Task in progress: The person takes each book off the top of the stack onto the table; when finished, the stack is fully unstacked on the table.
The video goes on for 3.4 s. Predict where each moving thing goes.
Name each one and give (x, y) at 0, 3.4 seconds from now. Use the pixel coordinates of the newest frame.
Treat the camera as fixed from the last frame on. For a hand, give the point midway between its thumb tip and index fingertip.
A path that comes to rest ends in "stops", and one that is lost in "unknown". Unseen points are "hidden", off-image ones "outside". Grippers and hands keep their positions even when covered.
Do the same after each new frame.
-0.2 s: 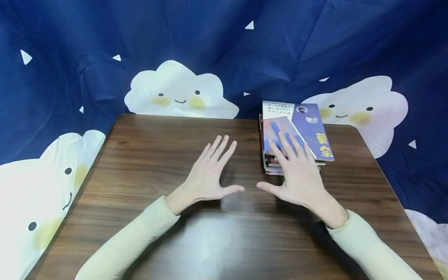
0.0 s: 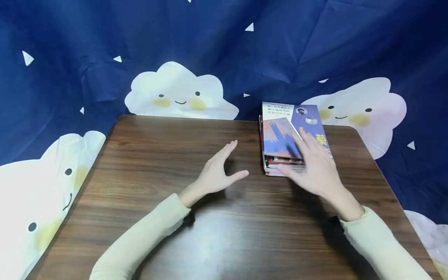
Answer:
left hand: (248, 156) (274, 150)
right hand: (289, 149) (350, 142)

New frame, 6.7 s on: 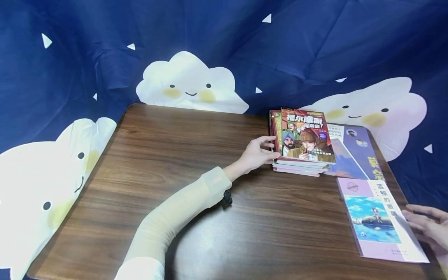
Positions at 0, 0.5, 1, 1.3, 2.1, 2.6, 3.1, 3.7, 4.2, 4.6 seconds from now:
red Sherlock Holmes comic: (307, 135) (307, 135) (307, 136) (307, 136) (311, 186) (314, 224) (311, 219) stops
ornate dark red book with green oval: hidden hidden hidden hidden (296, 134) (296, 134) (296, 134) (297, 136) (297, 137) (288, 139)
left hand: (284, 146) (283, 146) (283, 145) (283, 146) (283, 146) (283, 146) (282, 144) (283, 142) (281, 143) (271, 146)

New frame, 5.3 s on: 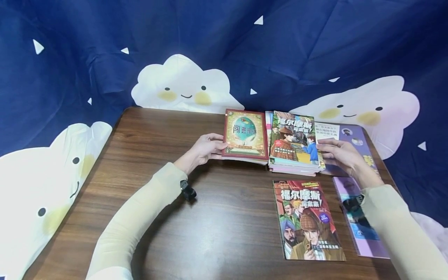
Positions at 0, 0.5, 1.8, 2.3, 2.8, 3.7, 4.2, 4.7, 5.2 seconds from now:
green and blue Sherlock Holmes comic: (294, 138) (294, 138) (286, 141) (265, 155) (238, 194) (239, 202) stops
light blue book with landscape picture: hidden hidden hidden (293, 139) (293, 139) (293, 139) (293, 139) (292, 139) (275, 141)
left hand: (233, 141) (232, 143) (271, 144) (252, 157) (226, 197) (255, 156) (275, 142) (276, 143) (262, 141)

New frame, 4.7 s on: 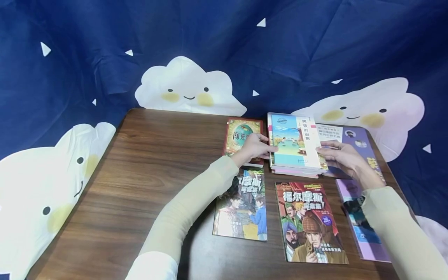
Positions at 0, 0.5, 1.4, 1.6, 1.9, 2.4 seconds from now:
light blue book with landscape picture: (295, 140) (278, 142) (202, 133) stops
left hand: (278, 144) (264, 142) (191, 132) stops

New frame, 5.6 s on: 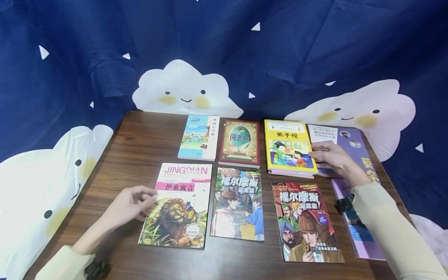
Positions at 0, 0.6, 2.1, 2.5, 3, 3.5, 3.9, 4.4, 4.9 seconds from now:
yellow picture book: (290, 145) (290, 145) (280, 142) (245, 135) (183, 124) (158, 129) (157, 132) stops
left hand: (164, 196) (241, 152) (267, 144) (232, 138) (169, 129) (146, 131) (142, 135) (143, 131) (213, 136)

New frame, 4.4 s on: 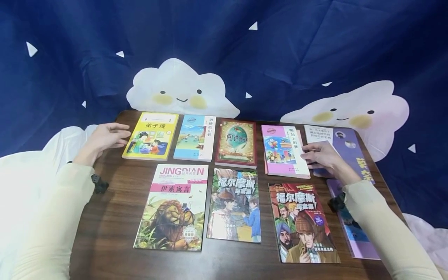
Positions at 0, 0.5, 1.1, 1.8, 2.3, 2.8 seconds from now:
left hand: (137, 131) (209, 136) (263, 148) (272, 151) (272, 150) unknown

